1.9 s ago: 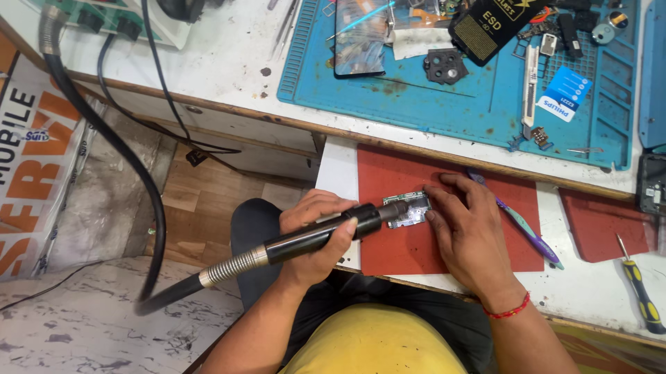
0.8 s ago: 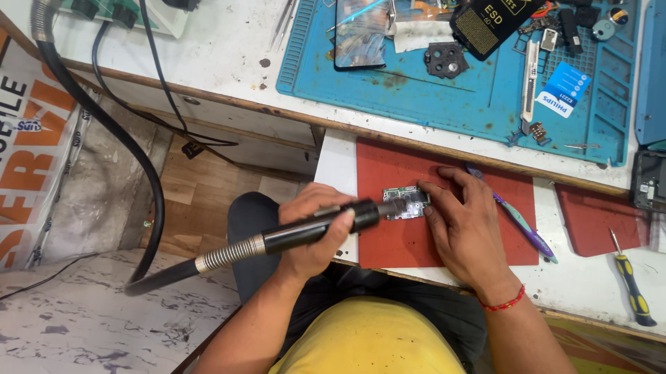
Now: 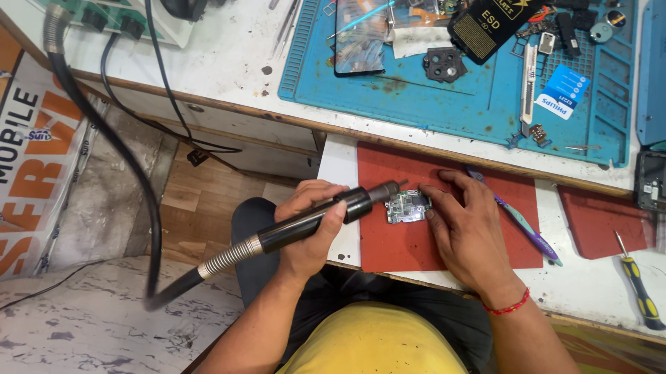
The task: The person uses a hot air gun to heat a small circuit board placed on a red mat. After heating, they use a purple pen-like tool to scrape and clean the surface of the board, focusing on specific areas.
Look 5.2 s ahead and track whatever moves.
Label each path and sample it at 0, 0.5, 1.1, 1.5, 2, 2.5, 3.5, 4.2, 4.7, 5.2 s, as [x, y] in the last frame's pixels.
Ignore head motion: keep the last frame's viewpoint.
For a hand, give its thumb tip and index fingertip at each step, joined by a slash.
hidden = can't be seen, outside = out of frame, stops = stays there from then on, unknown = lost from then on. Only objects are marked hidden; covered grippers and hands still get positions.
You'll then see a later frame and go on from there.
black hot air gun: [317, 218] [325, 229] [320, 225] [321, 224] [321, 223] [323, 226] [310, 222] [311, 229] [314, 230] [307, 235]
left hand: [341, 208]/[342, 195] [356, 225]/[357, 210] [353, 215]/[351, 201] [350, 214]/[349, 201] [351, 211]/[347, 197] [352, 220]/[353, 208] [338, 213]/[339, 200] [339, 219]/[343, 210] [345, 220]/[347, 209] [335, 225]/[334, 210]

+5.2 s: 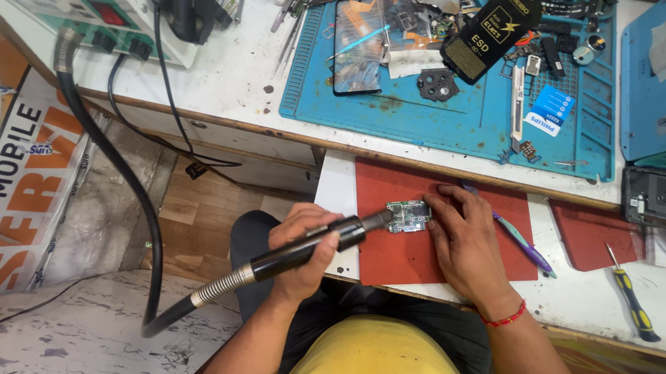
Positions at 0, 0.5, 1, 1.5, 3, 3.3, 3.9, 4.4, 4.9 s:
black hot air gun: [310, 248] [319, 252] [316, 250] [312, 237] [323, 260] [321, 253] [330, 258] [320, 245] [322, 243]
left hand: [338, 238]/[337, 223] [346, 245]/[348, 229] [343, 238]/[342, 224] [337, 218]/[333, 210] [351, 253]/[348, 234] [349, 241]/[346, 231] [362, 255]/[357, 234] [349, 233]/[340, 216] [353, 237]/[344, 215]
right hand: [430, 224]/[426, 197] [433, 224]/[429, 197] [429, 225]/[428, 189] [421, 227]/[414, 189] [424, 233]/[419, 190] [426, 228]/[420, 190] [429, 225]/[418, 196] stops

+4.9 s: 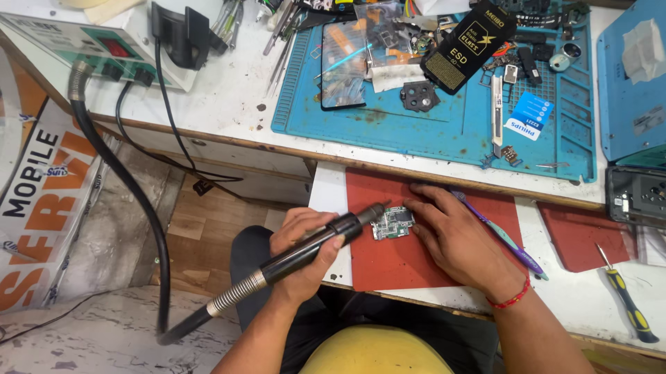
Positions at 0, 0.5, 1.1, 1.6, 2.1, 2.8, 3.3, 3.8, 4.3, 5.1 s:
black hot air gun: [312, 247] [315, 260] [313, 252] [309, 250] [311, 253] [305, 262] [304, 260] [300, 258] stops
left hand: [341, 240]/[333, 220] [348, 260]/[344, 238] [345, 240]/[337, 224] [340, 241]/[334, 223] [349, 244]/[345, 235] [338, 253]/[337, 238] [338, 248]/[335, 236] stops
right hand: [415, 230]/[406, 201] [414, 229]/[405, 202] [413, 227]/[405, 201] [412, 228]/[406, 200] [411, 228]/[406, 200] [401, 248]/[416, 231] [402, 241]/[396, 194] [415, 242]/[395, 194] [415, 232]/[402, 199] [415, 234]/[407, 201]

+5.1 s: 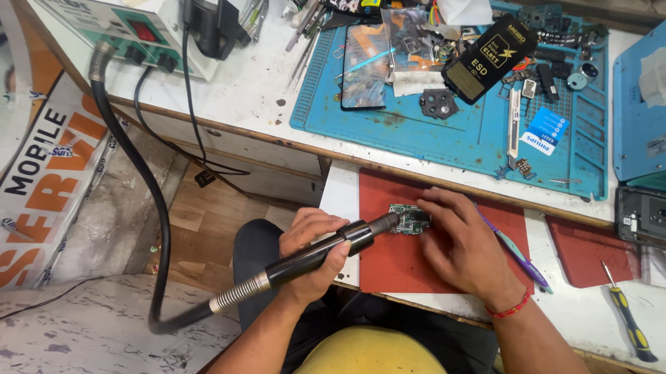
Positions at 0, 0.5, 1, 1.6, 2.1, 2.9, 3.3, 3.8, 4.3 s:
black hot air gun: [321, 253] [336, 227] [191, 32] [201, 24] stops
purple and green toothbrush: [510, 245] [510, 245] [510, 245] [510, 245] [499, 234] [445, 234] [445, 240] [441, 268] [430, 257]
left hand: [350, 244]/[345, 227] [295, 230]/[313, 215] [166, 75]/[195, 59] [202, 93]/[239, 103] [404, 245]/[391, 198] [408, 249]/[392, 215] [406, 250]/[389, 213] [407, 249]/[385, 193] [404, 245]/[385, 210]
right hand: [427, 236]/[421, 202] [432, 232]/[475, 195] [445, 233]/[477, 195] [449, 234]/[469, 204] [495, 250]/[511, 230] [460, 261]/[445, 218] [456, 263]/[444, 222] [456, 293]/[434, 244] [444, 281]/[418, 231]

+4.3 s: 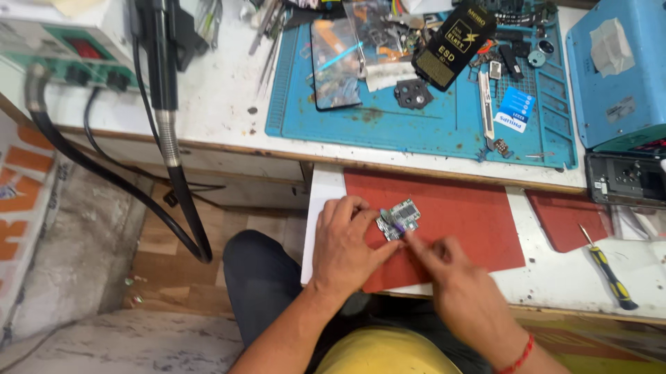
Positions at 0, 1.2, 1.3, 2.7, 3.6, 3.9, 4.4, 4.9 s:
purple and green toothbrush: [424, 250] [432, 227] [417, 244] [425, 232] [427, 236] [418, 245] [425, 226] [414, 235]
right hand: [441, 273]/[410, 228] [445, 249]/[428, 214] [436, 273]/[408, 233] [445, 265]/[419, 221] [448, 269]/[418, 225] [437, 277]/[410, 231] [441, 253]/[420, 219] [434, 258]/[408, 225]

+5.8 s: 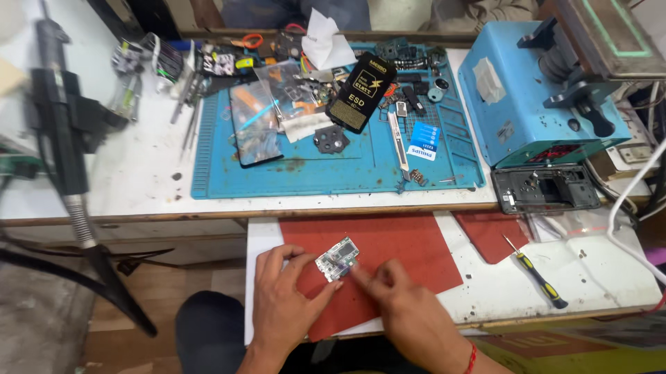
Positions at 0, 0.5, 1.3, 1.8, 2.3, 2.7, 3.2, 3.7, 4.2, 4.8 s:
purple and green toothbrush: [365, 280] [372, 264] [358, 292] [361, 295] [373, 285] [364, 285] [369, 269] [373, 268] [377, 265] [381, 295]
left hand: [334, 287]/[312, 260] [336, 287]/[316, 260] [336, 289]/[314, 264] [337, 290]/[318, 262] [341, 284]/[316, 250] [341, 284]/[318, 256] [343, 282]/[319, 257] [345, 285]/[321, 260] [346, 283]/[323, 257] [347, 289]/[320, 253]
right hand: [384, 301]/[356, 268] [393, 297]/[361, 257] [383, 308]/[351, 270] [388, 303]/[356, 267] [399, 304]/[361, 265] [393, 299]/[362, 258] [393, 297]/[361, 260] [393, 292]/[363, 257] [399, 297]/[367, 262] [400, 308]/[369, 271]

